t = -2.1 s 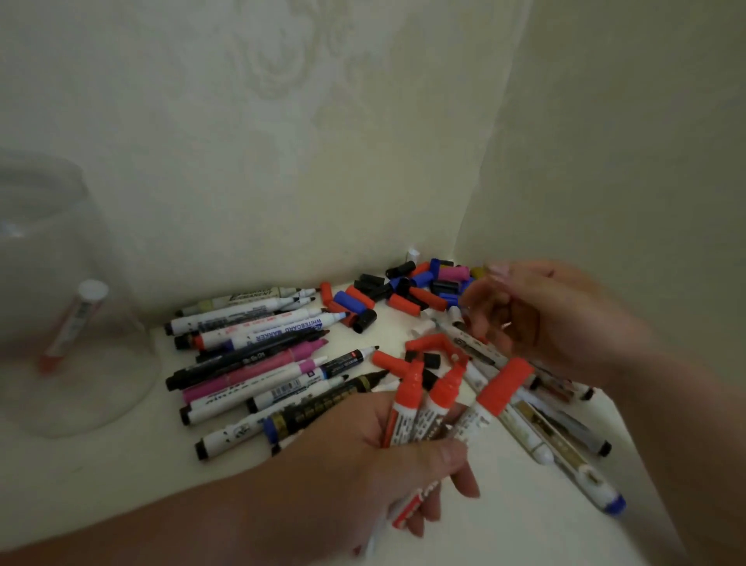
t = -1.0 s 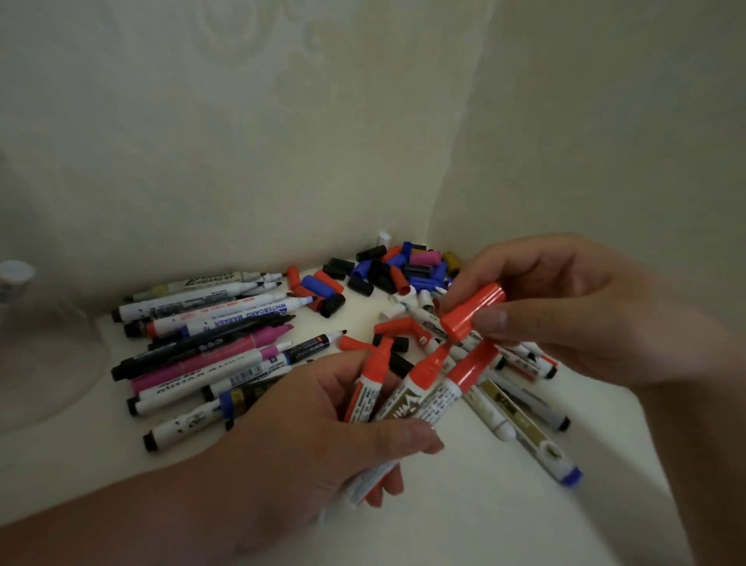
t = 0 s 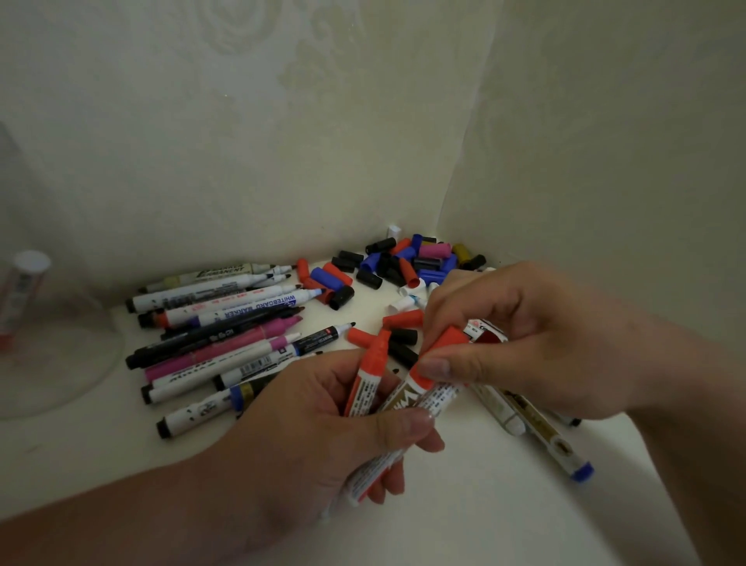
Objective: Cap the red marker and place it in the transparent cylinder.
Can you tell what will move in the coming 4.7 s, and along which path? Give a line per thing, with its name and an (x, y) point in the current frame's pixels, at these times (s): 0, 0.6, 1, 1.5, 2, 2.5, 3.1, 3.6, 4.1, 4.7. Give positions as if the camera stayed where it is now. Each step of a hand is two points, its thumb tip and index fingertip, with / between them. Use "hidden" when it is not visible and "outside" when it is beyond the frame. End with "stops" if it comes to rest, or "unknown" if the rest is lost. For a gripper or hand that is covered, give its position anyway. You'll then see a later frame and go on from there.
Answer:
red whiteboard marker: (431, 408) (411, 388) (410, 394) (540, 180) (13, 105) (49, 283) stops
red marker with brown label: (399, 403) (389, 367) (390, 374) (523, 137) outside outside outside outside hidden hidden
slim red marker: (360, 399) (349, 392) (351, 391) (352, 383) (340, 384) (344, 392) (358, 393) (361, 395) (387, 414) (396, 390)
red marker cap: (443, 351) (410, 307) (414, 304) (601, 63) outside outside outside outside hidden hidden
red marker cap: (338, 274) (338, 274) (338, 274) (338, 274) (338, 274) (338, 274) (336, 271) (410, 237) (443, 315) (431, 345)
left hand: (433, 415)/(441, 389) (410, 370)/(434, 368) (419, 376)/(435, 372) (388, 322)/(417, 349) (345, 311)/(373, 359) (360, 333)/(387, 350) (377, 336)/(420, 364) (392, 350)/(422, 328) (437, 379)/(425, 414) (427, 386)/(427, 430)
right hand: (422, 361)/(426, 366) (425, 349)/(400, 331) (407, 322)/(396, 333) (581, 44)/(539, 108) outside (335, 182)/(348, 196) (349, 277)/(310, 265) (410, 221)/(394, 225) (438, 326)/(427, 321) (406, 347)/(426, 373)

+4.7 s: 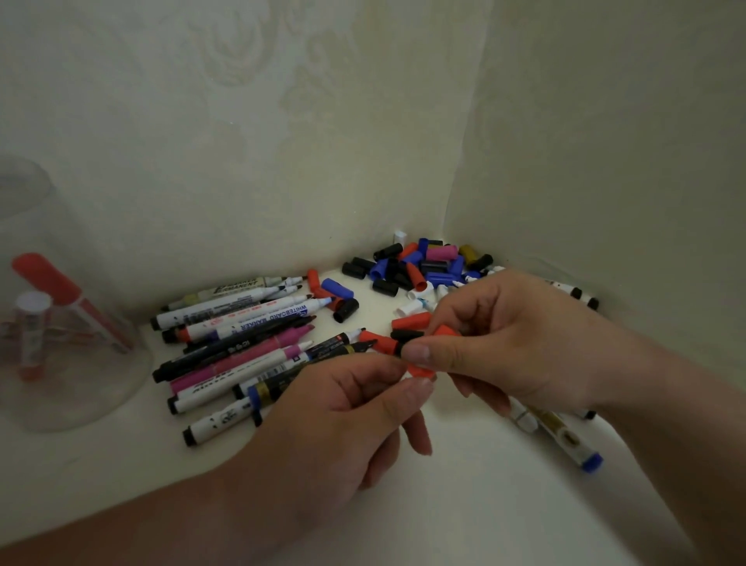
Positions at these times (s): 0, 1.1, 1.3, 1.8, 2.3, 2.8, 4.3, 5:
slim red marker: (402, 391) (392, 402) (375, 379) (364, 370) (372, 378) (376, 388) (390, 395) (338, 371)
red marker with red label: hidden (496, 333) (530, 325) (403, 341) (402, 368) (405, 376) (415, 382) (342, 336)
thick red WhiteBoard marker: hidden hidden hidden hidden (503, 333) (503, 333) (436, 401) (400, 383)
red marker cap: (434, 347) (413, 323) (372, 307) (358, 307) (369, 311) (374, 319) (405, 345) (345, 302)
wide red marker cap: hidden hidden (417, 322) (417, 322) (417, 322) (417, 322) (399, 323) (398, 226)
left hand: (430, 386)/(435, 429) (415, 380)/(437, 382) (395, 348)/(421, 350) (414, 377)/(428, 371) (397, 377)/(425, 359) (406, 390)/(428, 372) (436, 416)/(453, 390) (405, 340)/(414, 369)
right hand: (408, 349)/(430, 373) (532, 365)/(566, 384) (569, 351)/(599, 369) (399, 424)/(432, 441) (589, 353)/(595, 365) (563, 350)/(592, 372) (407, 304)/(395, 294) (394, 225)/(387, 207)

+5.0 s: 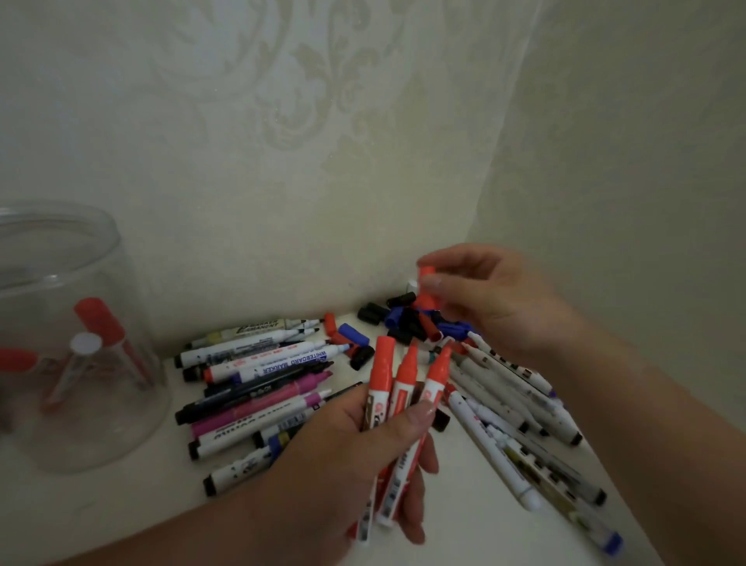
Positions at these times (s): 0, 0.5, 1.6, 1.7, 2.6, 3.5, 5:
slim red marker: (373, 432) (380, 434) (378, 434) (375, 429) (360, 444) (355, 447) (374, 431)
red marker with red label: (397, 408) (414, 408) (409, 413) (406, 406) (402, 394) (397, 410) (415, 412)
thick red WhiteBoard marker: (415, 438) (409, 433) (435, 446) (430, 443) (432, 435) (403, 437) (436, 435)
red marker cap: (382, 363) (386, 364) (389, 372) (385, 369) (360, 359) (365, 357) (384, 368)
wide red marker cap: (427, 287) (463, 325) (480, 384) (475, 388) (477, 395) (467, 405) (489, 399)
red marker cap: (330, 324) (330, 324) (330, 324) (330, 324) (422, 318) hidden hidden
red marker cap: hidden hidden hidden hidden hidden (413, 401) (447, 323)
left hand: (441, 406)/(446, 434) (445, 417)/(449, 418) (438, 414)/(462, 401) (440, 396)/(455, 396) (406, 404)/(397, 411) (403, 397)/(404, 416) (421, 411)/(431, 408)
right hand: (423, 287)/(417, 268) (473, 323)/(469, 310) (414, 319)/(409, 319) (382, 315)/(377, 313) (409, 301)/(419, 315) (451, 392)/(457, 386) (465, 323)/(453, 309)

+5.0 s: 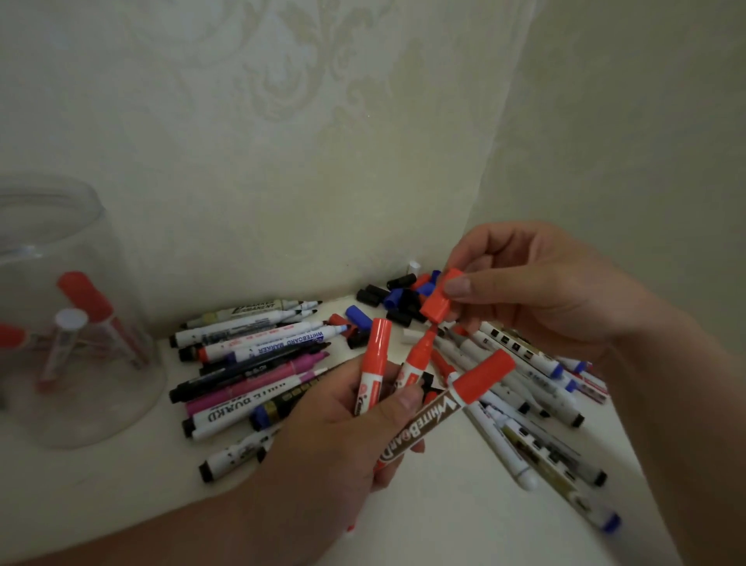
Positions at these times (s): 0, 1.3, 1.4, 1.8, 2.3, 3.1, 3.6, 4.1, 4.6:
slim red marker: (366, 408) (344, 377) (344, 376) (349, 363) (367, 400) (307, 322) outside outside hidden
red marker with red label: (404, 387) (378, 358) (376, 363) (377, 357) (418, 385) (354, 326) outside (23, 208) hidden
thick red WhiteBoard marker: (434, 415) (364, 354) (359, 363) (367, 417) (386, 419) (334, 349) outside outside hidden
red marker cap: (377, 345) (344, 322) (345, 321) (350, 317) (370, 355) (287, 258) outside outside hidden
wide red marker cap: (484, 376) (362, 290) (349, 299) (364, 354) (392, 366) (315, 266) outside outside hidden
red marker cap: (441, 296) (379, 298) (378, 307) (379, 309) (431, 362) (340, 251) outside outside hidden
left hand: (414, 389)/(425, 386) (418, 375)/(398, 363) (433, 394)/(400, 366) (429, 383)/(414, 332) (459, 439)/(438, 379) (371, 293)/(375, 258) outside (28, 121)/(0, 40) (224, 165)/(220, 158)
right hand: (460, 299)/(449, 285) (378, 335)/(365, 337) (369, 333)/(367, 348) (348, 366)/(368, 341) (375, 400)/(375, 354) (386, 319)/(395, 355) (343, 395)/(330, 405) (336, 404)/(324, 417) (339, 376)/(333, 391)

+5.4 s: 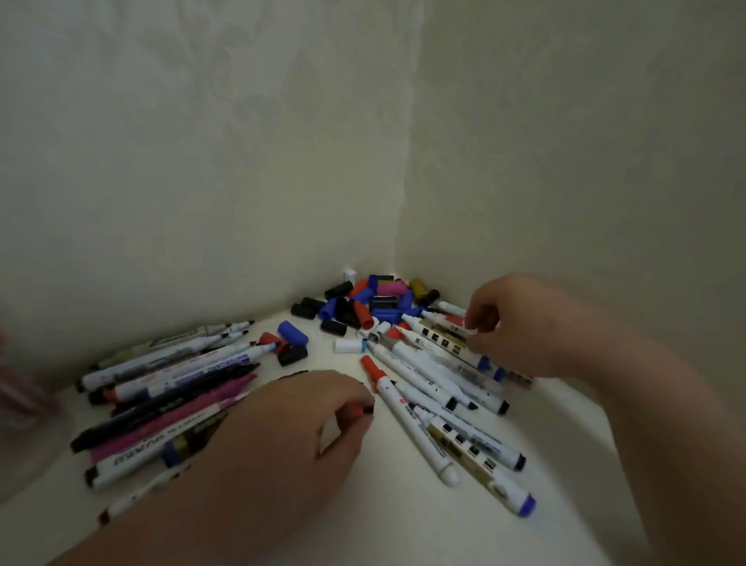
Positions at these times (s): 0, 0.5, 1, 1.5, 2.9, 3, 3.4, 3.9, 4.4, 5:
red marker with gold lettering: hidden hidden hidden (503, 360) (345, 370) (341, 367) (340, 356) (329, 369) (347, 399) (317, 369)
red marker with white barrel: hidden hidden hidden hidden hidden (492, 339) (374, 344) (348, 362) (367, 395) (333, 356)
thin white marker with red tip: hidden hidden hidden hidden hidden hidden hidden (499, 366) (504, 351) (358, 340)
red marker cap: (351, 412) (354, 411) (353, 405) (334, 394) hidden hidden hidden hidden hidden hidden
left hand: (375, 419)/(387, 421) (382, 395)/(399, 365) (367, 392)/(352, 399) (345, 408)/(351, 406) (359, 376)/(380, 374) (353, 369)/(375, 371) (357, 365)/(372, 346) (346, 392)/(356, 355) (381, 409)/(395, 389) (346, 358)/(360, 331)
right hand: (467, 331)/(466, 327) (447, 326)/(442, 322) (492, 369)/(494, 377) (529, 344)/(530, 348) (506, 380)/(526, 389) (510, 368)/(542, 376) (385, 389)/(391, 409) (521, 346)/(526, 359) (527, 374)/(540, 378) (374, 391)/(383, 416)

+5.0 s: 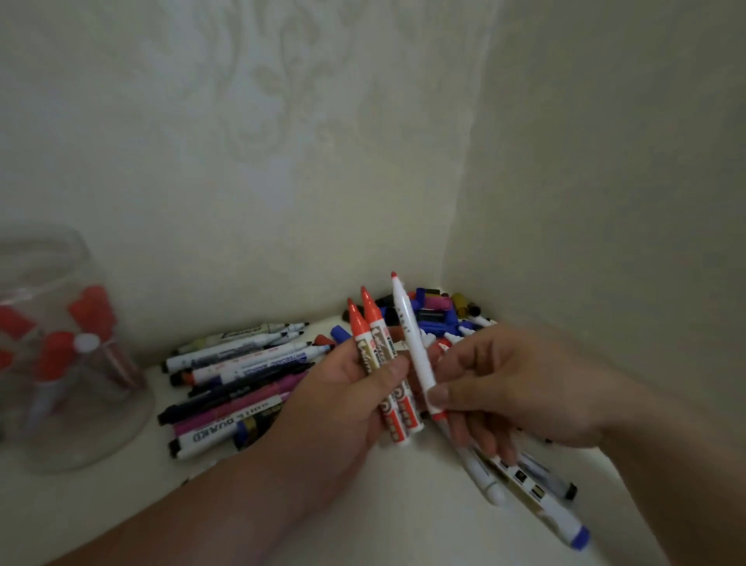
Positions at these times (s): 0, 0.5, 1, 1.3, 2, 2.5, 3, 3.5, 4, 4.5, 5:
red marker with gold lettering: (375, 371) (366, 379) (338, 378) (342, 383) (345, 388) (351, 382) (346, 382) (371, 397) (367, 390) (371, 389) (340, 379)
red marker with white barrel: (390, 359) (381, 367) (354, 369) (360, 376) (363, 379) (369, 377) (363, 375) (391, 395) (386, 388) (392, 388) (359, 369)
thin white marker with red tip: (417, 347) (397, 364) (369, 370) (373, 378) (381, 383) (386, 381) (382, 380) (404, 411) (394, 410) (400, 409) (379, 372)
red marker cap: (410, 300) (410, 300) (410, 300) (410, 300) (403, 298) (413, 281) (424, 262) (424, 304) (404, 344) (411, 351) (366, 325)
left hand: (404, 363)/(416, 338) (398, 365)/(408, 346) (370, 369)/(380, 360) (373, 379)/(384, 361) (375, 388)/(384, 361) (389, 386)/(399, 357) (383, 375)/(395, 369) (412, 400)/(421, 392) (407, 395)/(419, 394) (410, 394)/(420, 406) (397, 384)/(395, 378)
right hand: (431, 396)/(441, 420) (386, 414)/(412, 433) (482, 435)/(478, 451) (466, 433)/(467, 444) (404, 306)/(407, 306) (396, 301)/(405, 293) (426, 245)/(420, 263) (432, 300)/(436, 281) (407, 332)/(408, 319) (428, 306)/(418, 315) (349, 308)/(345, 304)

